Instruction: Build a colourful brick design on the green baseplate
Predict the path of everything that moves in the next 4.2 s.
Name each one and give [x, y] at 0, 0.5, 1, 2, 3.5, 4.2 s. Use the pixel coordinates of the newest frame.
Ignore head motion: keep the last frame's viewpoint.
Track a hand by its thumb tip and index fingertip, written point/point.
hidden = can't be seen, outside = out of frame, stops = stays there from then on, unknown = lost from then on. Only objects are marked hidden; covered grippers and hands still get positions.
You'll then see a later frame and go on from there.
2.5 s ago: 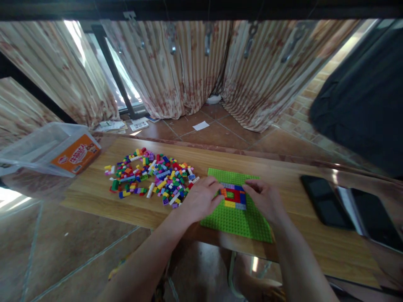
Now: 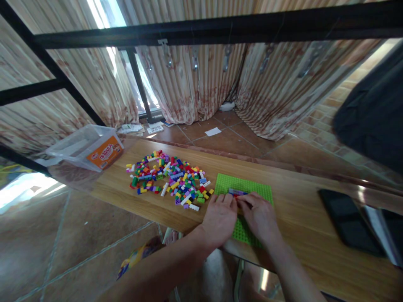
left hand: [231, 210]/[234, 204] [198, 186]/[209, 177] [199, 184]/[206, 182] [198, 184]/[198, 180] [228, 192]/[232, 192] [231, 198]/[239, 199]
right hand: [241, 198]/[235, 201] [261, 194]/[257, 196] [261, 193]/[257, 194] [257, 193]/[254, 194] [242, 204]/[240, 198] [246, 200]/[243, 196]

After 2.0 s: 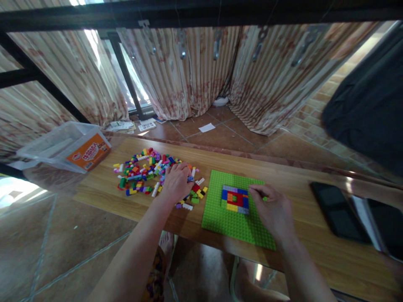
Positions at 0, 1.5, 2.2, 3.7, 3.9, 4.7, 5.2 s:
left hand: [191, 182]/[191, 178] [221, 189]/[226, 189] [225, 195]/[232, 196] [227, 200]/[233, 199] [227, 200]/[234, 200] [226, 201]/[238, 198] [233, 197]/[236, 201]
right hand: [251, 189]/[248, 190] [236, 201]/[234, 194] [240, 196]/[237, 192] [236, 199]/[234, 196] [237, 201]/[233, 195] [236, 199]/[234, 199] [237, 196]/[234, 193]

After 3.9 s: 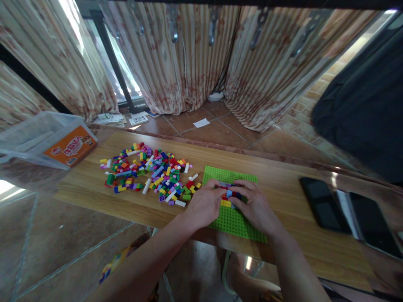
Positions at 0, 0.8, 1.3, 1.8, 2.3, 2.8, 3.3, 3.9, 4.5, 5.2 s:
left hand: [220, 196]/[228, 196] [220, 197]/[231, 194] [227, 193]/[230, 197] [225, 191]/[227, 199] [217, 191]/[223, 192] [218, 193]/[223, 193] [217, 194]/[223, 193] [221, 196]/[228, 191] [232, 206]/[229, 193] [225, 195]/[227, 183]
right hand: [230, 197]/[227, 191] [230, 195]/[228, 195] [231, 192]/[228, 189] [227, 196]/[225, 191] [231, 196]/[230, 191] [228, 194]/[227, 192] [229, 195]/[227, 193] [242, 186]/[238, 184] [243, 186]/[237, 186] [248, 185]/[242, 182]

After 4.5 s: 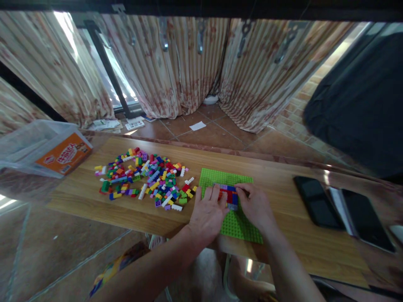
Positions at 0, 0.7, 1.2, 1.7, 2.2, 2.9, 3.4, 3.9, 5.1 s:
left hand: [228, 209]/[225, 195] [221, 197]/[223, 185] [173, 168]/[178, 164] [173, 171]/[178, 169] [140, 162]/[148, 160] [92, 165]/[89, 164] [98, 167]/[111, 167] [132, 164]/[133, 157] [198, 183]/[201, 174]
right hand: [238, 187]/[233, 188] [243, 186]/[238, 184] [214, 206]/[214, 186] [217, 204]/[215, 186] [224, 192]/[225, 184] [215, 191]/[216, 187] unknown

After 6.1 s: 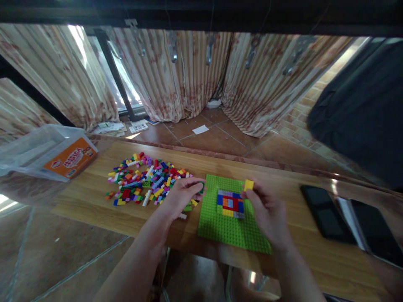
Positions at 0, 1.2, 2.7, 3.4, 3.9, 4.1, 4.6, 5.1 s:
yellow brick: [249, 185] [222, 192] stops
dark green brick: [202, 189] [212, 196] [212, 197] [209, 194] [213, 191] [220, 193] [236, 191] [229, 192]
left hand: [208, 187]/[209, 185] [212, 197]/[218, 193] [211, 200]/[216, 196] [209, 198]/[214, 190] [210, 196]/[217, 179] [217, 198]/[224, 179] [214, 192]/[220, 178] [219, 190]/[223, 179]
right hand: [245, 192]/[244, 180] [222, 192]/[225, 193] [221, 199]/[221, 192] [222, 198]/[220, 192] [232, 191]/[229, 184] [227, 196]/[222, 190] [240, 194]/[236, 189] [233, 196]/[228, 191]

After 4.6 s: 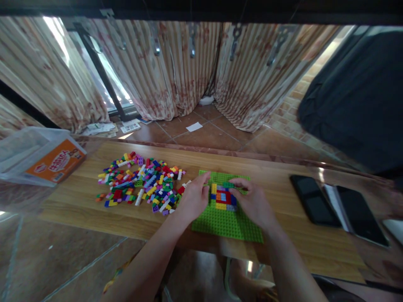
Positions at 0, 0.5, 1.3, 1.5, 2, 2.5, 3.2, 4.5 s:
left hand: [206, 187]/[212, 173] [211, 185]/[215, 174] [216, 185]/[217, 172] [216, 186]/[217, 172] [216, 185]/[217, 174] [200, 180]/[203, 171] [210, 197]/[215, 187] [227, 207]/[218, 189]
right hand: [232, 188]/[228, 183] [225, 190]/[221, 185] [224, 186]/[220, 187] [224, 186]/[220, 186] [229, 182]/[224, 180] [241, 184]/[235, 183] [230, 189]/[223, 187] [225, 191]/[221, 187]

